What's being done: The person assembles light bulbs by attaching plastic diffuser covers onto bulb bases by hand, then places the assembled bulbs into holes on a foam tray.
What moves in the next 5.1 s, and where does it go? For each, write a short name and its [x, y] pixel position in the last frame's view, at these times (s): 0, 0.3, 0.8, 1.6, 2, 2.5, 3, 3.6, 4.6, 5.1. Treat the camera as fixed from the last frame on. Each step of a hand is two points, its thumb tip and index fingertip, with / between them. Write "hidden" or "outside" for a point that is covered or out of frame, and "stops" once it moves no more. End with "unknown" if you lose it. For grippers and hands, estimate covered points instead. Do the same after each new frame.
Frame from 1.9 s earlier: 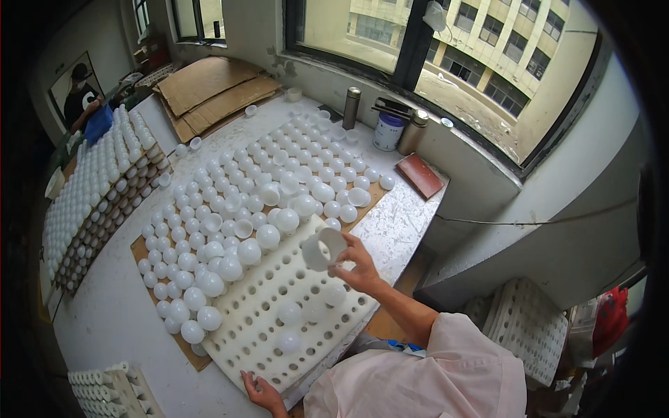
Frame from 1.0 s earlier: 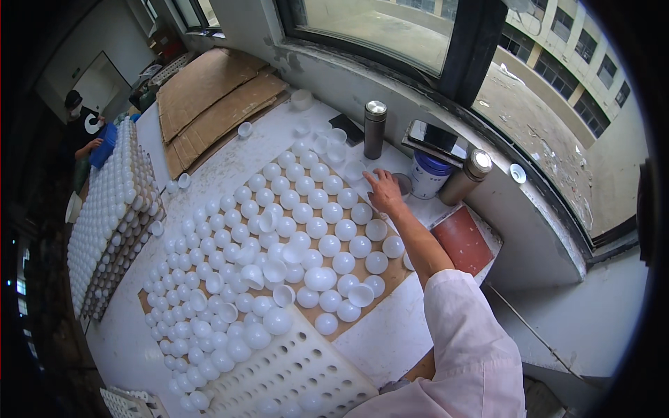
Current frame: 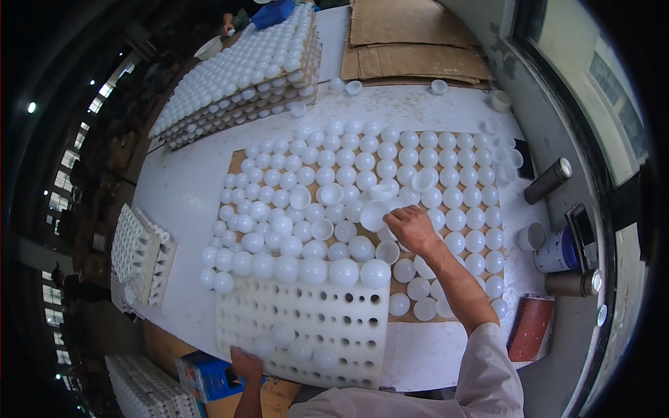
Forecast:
white foam tray with holes: [303, 324] [309, 319] [301, 312] [289, 301] [288, 314] [286, 306] [285, 318] [284, 332] [305, 323] [308, 319]
white light bulb: hidden hidden hidden hidden hidden hidden hidden hidden [473, 293] [440, 346]
white diffuser cover: [374, 215] [347, 241] hidden hidden hidden hidden hidden hidden hidden hidden
bunch of white diffuser covers: [507, 162] [507, 162] [507, 162] [500, 159] [476, 182] [441, 226] hidden hidden hidden hidden
white diffuser cover: [488, 126] [488, 126] [488, 126] [488, 126] [488, 126] [488, 126] [476, 115] hidden hidden hidden
white diffuser cover: [438, 87] [438, 87] [438, 87] [438, 87] [438, 87] [438, 87] [438, 87] [429, 98] hidden hidden
right hand: [393, 226]/[391, 222] [355, 242]/[345, 232] [488, 199]/[497, 178] [501, 172]/[496, 160] [484, 206]/[475, 190] [457, 230]/[447, 213] [474, 122]/[474, 110] [435, 110]/[438, 109] [468, 293]/[472, 283] [447, 330]/[443, 327]

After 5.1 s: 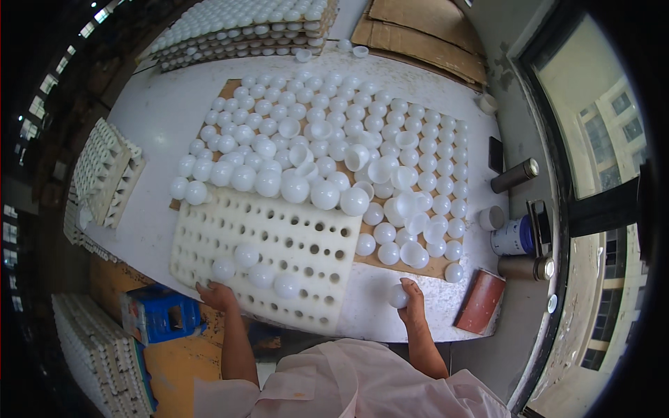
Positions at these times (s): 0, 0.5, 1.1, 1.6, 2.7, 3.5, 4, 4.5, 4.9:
white foam tray with holes: [267, 253] [262, 252] [269, 249] [245, 255] [262, 254] [260, 248] [301, 246] [299, 255] [266, 251]
white light bulb: [397, 297] [340, 276] [329, 254] [379, 314] [354, 336] [364, 332] [353, 320] [327, 306] [367, 301]
left hand: [209, 285]/[196, 284] [212, 299]/[196, 290] [190, 274]/[187, 268] [188, 276]/[187, 274] [186, 278]/[190, 277] [181, 268]/[184, 266] [188, 206]/[186, 210] [190, 211]/[191, 212] [184, 251]/[191, 254]
right hand: [406, 281]/[401, 279] [355, 255]/[353, 250] [337, 236]/[340, 231] [388, 299]/[381, 288] [356, 324]/[350, 310] [373, 318]/[364, 302] [375, 311]/[373, 298] [345, 296]/[347, 282] [383, 292]/[385, 281]

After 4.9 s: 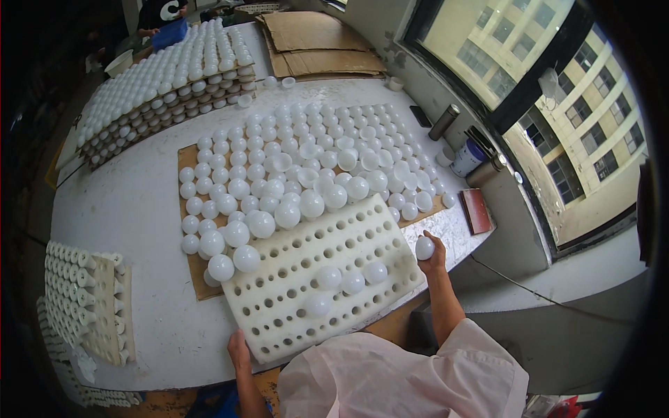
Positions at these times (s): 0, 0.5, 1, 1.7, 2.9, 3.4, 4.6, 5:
white foam tray with holes: [319, 274] [316, 277] [295, 290] [295, 290] [295, 290] [295, 290] [318, 279] [318, 276]
white light bulb: [424, 248] [376, 226] stops
left hand: [235, 329]/[240, 330] [228, 359]/[234, 358] [325, 414]/[321, 417] [369, 397]/[352, 398] [330, 356]/[327, 342] [272, 356]/[263, 347] [254, 348]/[245, 338] [248, 347]/[243, 336]
right hand: [428, 236]/[421, 231] [371, 226]/[372, 216] [437, 239]/[440, 230] [426, 318]/[425, 316] [370, 365]/[368, 367] [367, 373]/[365, 372] [418, 271]/[413, 261] [421, 267]/[415, 258]

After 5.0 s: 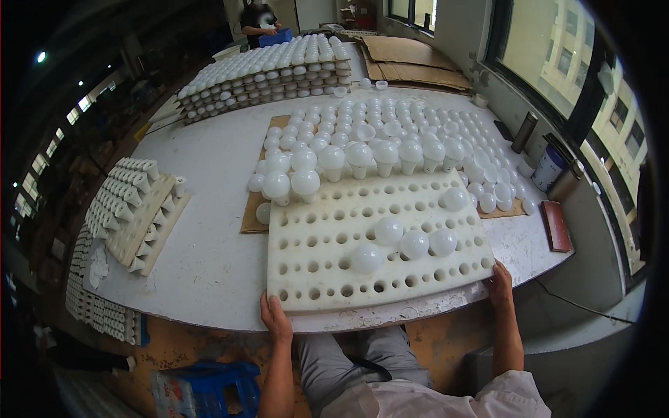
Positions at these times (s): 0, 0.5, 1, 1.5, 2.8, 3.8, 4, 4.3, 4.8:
left hand: [270, 298]/[270, 288] [257, 307]/[263, 293] [261, 307]/[259, 296] [262, 304]/[257, 295] [286, 322]/[269, 296] [251, 290]/[254, 285] [249, 291]/[253, 287] [254, 290]/[255, 288] [237, 289]/[236, 284]
right hand: [494, 266]/[488, 258] [492, 268]/[495, 259] [497, 271]/[499, 261] [476, 286]/[489, 259] [485, 288]/[489, 262] [505, 258]/[509, 245] [499, 261]/[506, 248] [501, 264]/[506, 257] [496, 265]/[498, 255]

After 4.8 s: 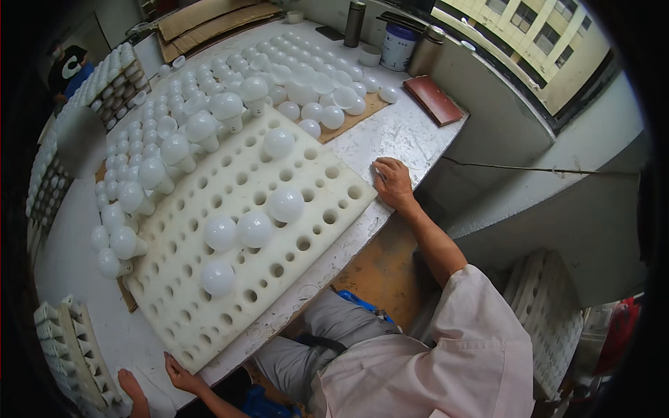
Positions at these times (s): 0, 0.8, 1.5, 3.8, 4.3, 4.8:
left hand: [169, 360]/[167, 354] [175, 370]/[165, 366] [172, 364]/[171, 360] [176, 349]/[174, 347] stops
right hand: [379, 175]/[375, 164] [394, 173]/[391, 162] [397, 168]/[394, 159] unknown

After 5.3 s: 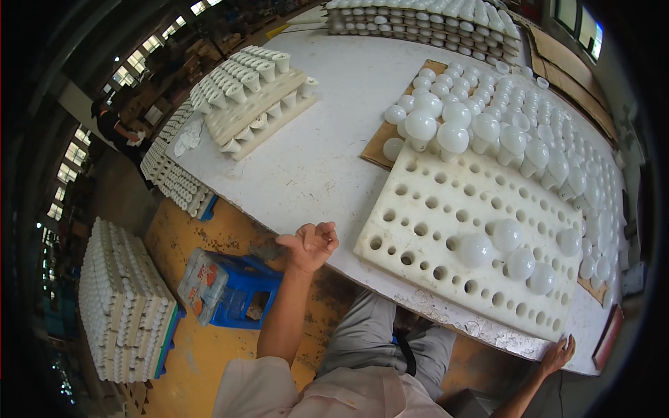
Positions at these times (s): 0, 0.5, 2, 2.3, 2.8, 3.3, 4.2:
left hand: [278, 237]/[306, 250] [283, 264]/[313, 276] [275, 278]/[295, 274] [279, 280]/[293, 274] [295, 286]/[300, 273] [301, 288]/[306, 278] [292, 277]/[298, 273]

